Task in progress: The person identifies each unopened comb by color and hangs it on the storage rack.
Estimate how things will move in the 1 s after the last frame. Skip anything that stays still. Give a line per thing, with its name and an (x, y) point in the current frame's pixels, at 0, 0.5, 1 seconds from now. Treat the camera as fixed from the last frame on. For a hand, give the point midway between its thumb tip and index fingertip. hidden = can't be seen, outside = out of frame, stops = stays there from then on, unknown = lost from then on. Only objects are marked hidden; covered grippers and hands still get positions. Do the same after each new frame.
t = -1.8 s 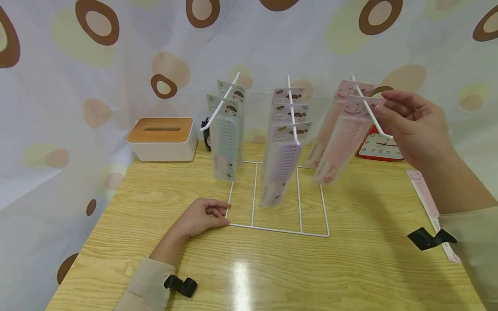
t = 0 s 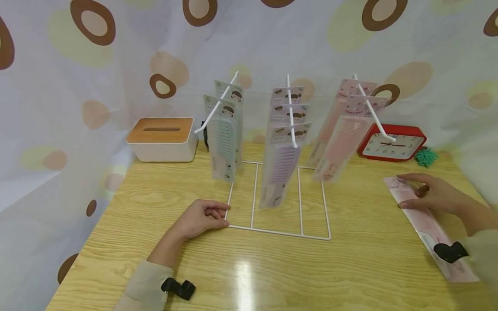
packaged pink comb: (426, 225) (418, 230) (414, 231)
right hand: (398, 188) (386, 190) (388, 182)

